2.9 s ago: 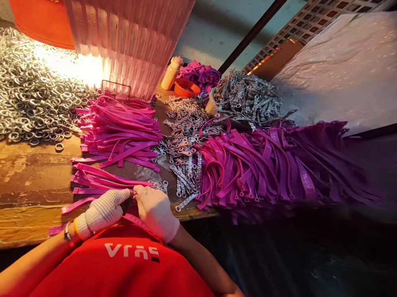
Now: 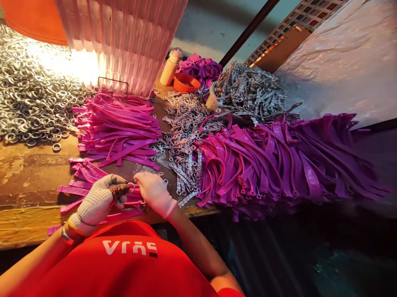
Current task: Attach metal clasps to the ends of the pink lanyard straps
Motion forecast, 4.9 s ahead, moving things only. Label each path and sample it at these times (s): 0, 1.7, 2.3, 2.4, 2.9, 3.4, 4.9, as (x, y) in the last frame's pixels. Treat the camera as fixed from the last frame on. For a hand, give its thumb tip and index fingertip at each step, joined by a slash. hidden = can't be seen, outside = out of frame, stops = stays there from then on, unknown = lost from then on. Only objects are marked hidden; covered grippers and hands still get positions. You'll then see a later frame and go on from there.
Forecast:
pink lanyard strap: hidden hidden (137, 192) (134, 195) (131, 201) (124, 181) hidden
metal clasp: (131, 186) (161, 171) (143, 177) (142, 182) (136, 185) (148, 186) hidden
left hand: (130, 184)/(125, 188) (160, 140)/(158, 135) (144, 171)/(134, 185) (142, 179)/(134, 188) (135, 190)/(135, 194) (102, 190)/(110, 190) (140, 188)/(131, 206)
right hand: (138, 181)/(134, 181) (161, 173)/(154, 168) (149, 178)/(145, 174) (146, 181)/(144, 178) (137, 192)/(139, 180) (139, 197)/(146, 193) (143, 192)/(135, 186)

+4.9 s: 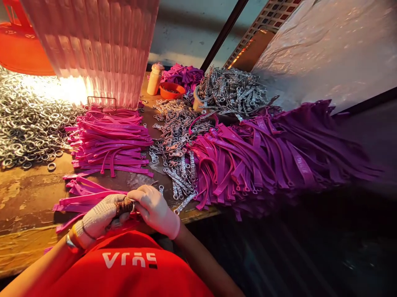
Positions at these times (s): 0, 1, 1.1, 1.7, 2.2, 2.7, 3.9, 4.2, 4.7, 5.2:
pink lanyard strap: hidden hidden hidden hidden hidden hidden hidden hidden (121, 197) (122, 210)
metal clasp: hidden hidden hidden hidden (124, 181) (127, 194) (159, 179) (153, 182) (135, 183) (127, 194)
left hand: (133, 199)/(126, 218) (138, 194)/(131, 207) (144, 191)/(136, 206) (128, 163)/(122, 164) (109, 157)/(131, 166) unknown
right hand: (136, 202)/(128, 197) (141, 197)/(144, 205) (144, 199)/(149, 206) (174, 176)/(163, 181) (147, 186)/(143, 179) (133, 197)/(124, 186) (162, 182)/(155, 183) (156, 185)/(150, 177) (141, 189)/(133, 184) (134, 199)/(133, 196)

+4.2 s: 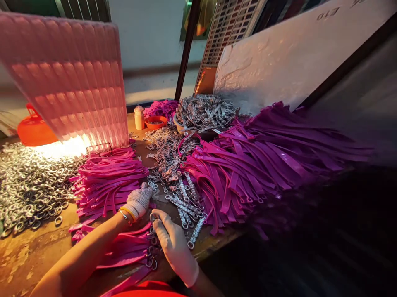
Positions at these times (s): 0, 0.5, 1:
pink lanyard strap: hidden (124, 242) (129, 258)
metal clasp: (154, 218) (136, 222) (131, 237)
left hand: (151, 193)/(150, 191) (132, 215)/(133, 224) (134, 241)/(128, 251)
right hand: (157, 220)/(151, 213) (141, 229)/(133, 225) (138, 241)/(137, 238)

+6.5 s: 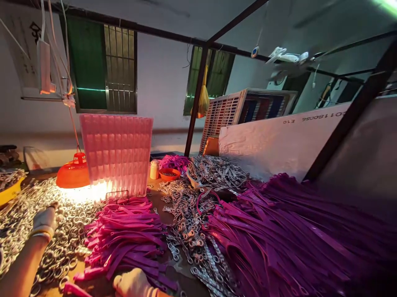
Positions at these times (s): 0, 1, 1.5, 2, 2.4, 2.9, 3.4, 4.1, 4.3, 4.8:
handful of metal rings: hidden hidden (77, 265) (81, 268) (86, 270) (91, 273) hidden hidden hidden outside

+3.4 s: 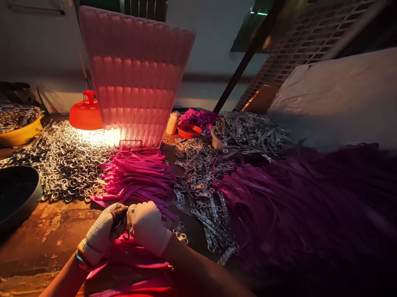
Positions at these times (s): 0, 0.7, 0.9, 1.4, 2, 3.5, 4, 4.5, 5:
pink lanyard strap: hidden hidden hidden (155, 237) (130, 212) hidden hidden hidden hidden
handful of metal rings: hidden hidden hidden (151, 226) (143, 237) (134, 220) (128, 232) (136, 236) (142, 242)
metal clasp: hidden hidden hidden hidden hidden (179, 192) (173, 207) (156, 230) (154, 232)
right hand: (130, 215)/(132, 216) (187, 209)/(179, 210) (189, 213)/(182, 207) (167, 224)/(162, 220) (158, 224)/(154, 220) (178, 199)/(182, 198) (178, 208)/(174, 206) (164, 242)/(159, 230) (155, 234)/(154, 228)

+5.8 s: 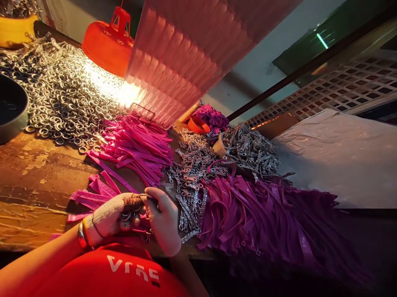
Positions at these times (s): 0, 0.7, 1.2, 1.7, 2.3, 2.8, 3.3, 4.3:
pink lanyard strap: hidden hidden hidden hidden hidden hidden (140, 161) (128, 203)
handful of metal rings: (128, 214) (130, 215) (132, 200) (130, 205) (127, 212) (134, 213) (139, 187) (115, 185)
metal clasp: (145, 196) (148, 199) (151, 211) (136, 193) (142, 195) (148, 202) (152, 174) hidden
left hand: (142, 199)/(144, 204) (146, 202)/(144, 209) (139, 192)/(133, 199) unknown
right hand: (147, 198)/(145, 192) (154, 200)/(152, 195) (153, 209)/(150, 206) (140, 196)/(138, 193) (143, 199)/(140, 192) (148, 206)/(142, 207) (154, 175)/(152, 173) unknown

